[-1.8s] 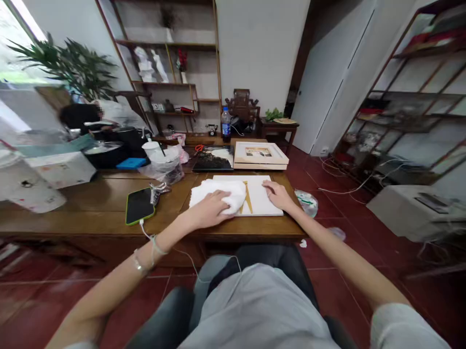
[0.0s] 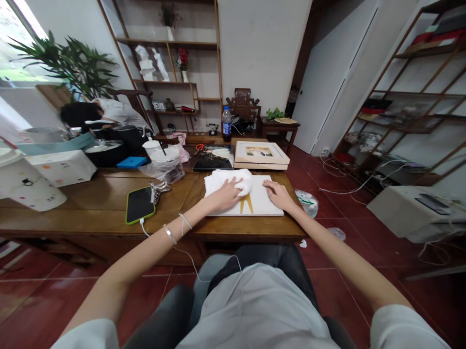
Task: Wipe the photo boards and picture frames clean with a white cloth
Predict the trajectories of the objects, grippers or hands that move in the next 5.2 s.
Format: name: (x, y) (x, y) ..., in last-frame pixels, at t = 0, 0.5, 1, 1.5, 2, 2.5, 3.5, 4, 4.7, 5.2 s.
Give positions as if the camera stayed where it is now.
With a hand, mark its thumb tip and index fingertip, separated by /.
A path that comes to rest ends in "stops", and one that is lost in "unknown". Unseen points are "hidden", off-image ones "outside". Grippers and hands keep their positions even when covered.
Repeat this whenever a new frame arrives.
white cloth: (228, 183) (229, 208) (234, 178) (241, 205) (241, 186) (246, 175) (237, 182) (244, 211) (236, 180) (234, 212)
left hand: (242, 193)/(244, 193) (235, 230)/(239, 230) (252, 184)/(248, 185) (255, 226)/(256, 222) (257, 195)/(255, 196) (266, 179)/(261, 184) (257, 192)/(254, 189) (259, 231)/(260, 227) (251, 190)/(250, 189) (246, 237)/(245, 236)

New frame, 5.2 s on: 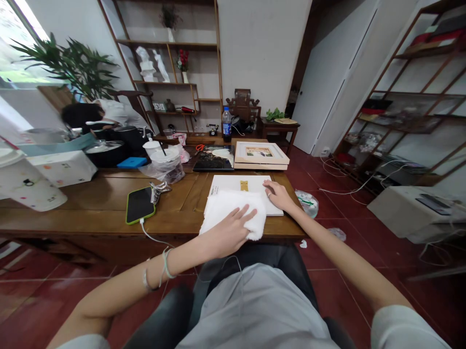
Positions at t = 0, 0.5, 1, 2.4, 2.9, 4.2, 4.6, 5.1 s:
white cloth: (234, 212) (233, 179) (221, 189) (209, 211) (214, 180) (220, 176) (218, 191) (219, 193)
left hand: (245, 237)/(245, 236) (251, 186)/(244, 189) (238, 201)/(236, 201) (221, 232)/(217, 237) (228, 192)/(219, 196) (232, 187)/(231, 189) (227, 206)/(229, 206) (228, 206)/(228, 209)

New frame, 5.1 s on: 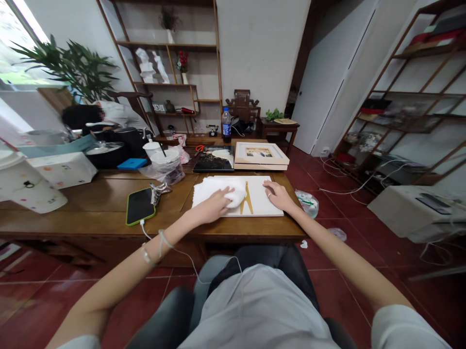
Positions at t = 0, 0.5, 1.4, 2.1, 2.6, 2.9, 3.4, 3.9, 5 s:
white cloth: (219, 194) (228, 182) (231, 178) (242, 210) (243, 181) (250, 174) (252, 201) (224, 195) (238, 201)
left hand: (228, 207)/(228, 210) (241, 192)/(243, 192) (247, 186)/(243, 189) (255, 230)/(257, 228) (258, 189)/(255, 190) (271, 179)/(263, 182) (267, 218)/(268, 216) (239, 206)/(241, 206) (248, 217)/(252, 219)

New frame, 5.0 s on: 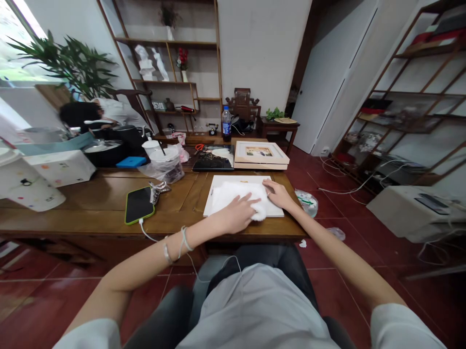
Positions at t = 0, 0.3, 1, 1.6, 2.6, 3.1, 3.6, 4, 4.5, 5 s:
white cloth: (238, 200) (238, 178) (235, 207) (227, 182) (221, 178) (211, 206) (215, 182) (214, 181) (206, 210) (217, 180)
left hand: (248, 217)/(252, 218) (254, 188)/(251, 188) (245, 227)/(248, 228) (240, 193)/(241, 193) (233, 188)/(233, 189) (226, 223)/(227, 224) (224, 197)/(223, 199) (225, 192)/(225, 193) (216, 228)/(215, 232) (235, 177)/(227, 182)

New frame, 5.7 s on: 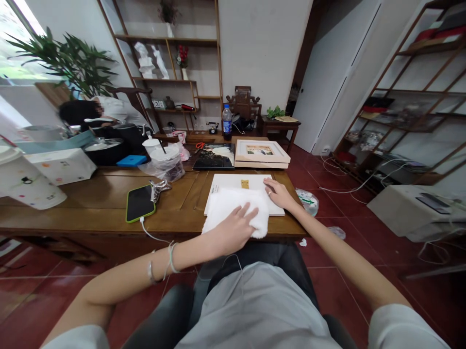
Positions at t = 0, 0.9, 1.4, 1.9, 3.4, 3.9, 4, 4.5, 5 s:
white cloth: (236, 211) (243, 187) (241, 207) (246, 175) (242, 181) (240, 219) (241, 212) (236, 179) (235, 211)
left hand: (246, 233)/(250, 231) (257, 200)/(260, 199) (255, 225)/(257, 223) (267, 175)/(261, 179) (256, 192)/(258, 191) (251, 245)/(254, 242) (252, 233)/(254, 232) (249, 188)/(250, 188) (245, 235)/(247, 234)

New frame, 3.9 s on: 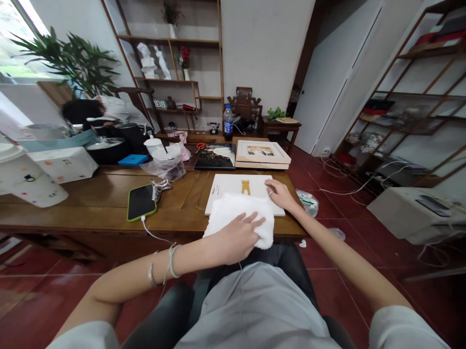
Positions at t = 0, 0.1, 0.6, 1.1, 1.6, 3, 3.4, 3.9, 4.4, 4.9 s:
white cloth: (240, 219) (241, 212) (236, 179) (236, 211) (225, 175) (220, 178) (217, 196) (215, 197) (204, 186) (198, 188)
white photo board with gold stand: (246, 195) (246, 195) (246, 195) (246, 195) (246, 195) (246, 195) (246, 195) (246, 195) (246, 194) (260, 214)
left hand: (252, 245)/(254, 242) (253, 233)/(254, 232) (249, 188)/(250, 188) (245, 235)/(248, 235) (241, 184)/(238, 188) (235, 189)/(232, 189) (227, 214)/(230, 216) (225, 213)/(226, 216) (218, 195)/(220, 196) (205, 198)/(212, 197)
right hand: (269, 190)/(262, 184) (269, 189)/(262, 184) (269, 189)/(262, 184) (269, 189)/(263, 184) (269, 189)/(262, 184) (269, 189)/(262, 185) (268, 189)/(262, 184) (269, 189)/(262, 185) (237, 220)/(233, 200) (263, 236)/(247, 227)

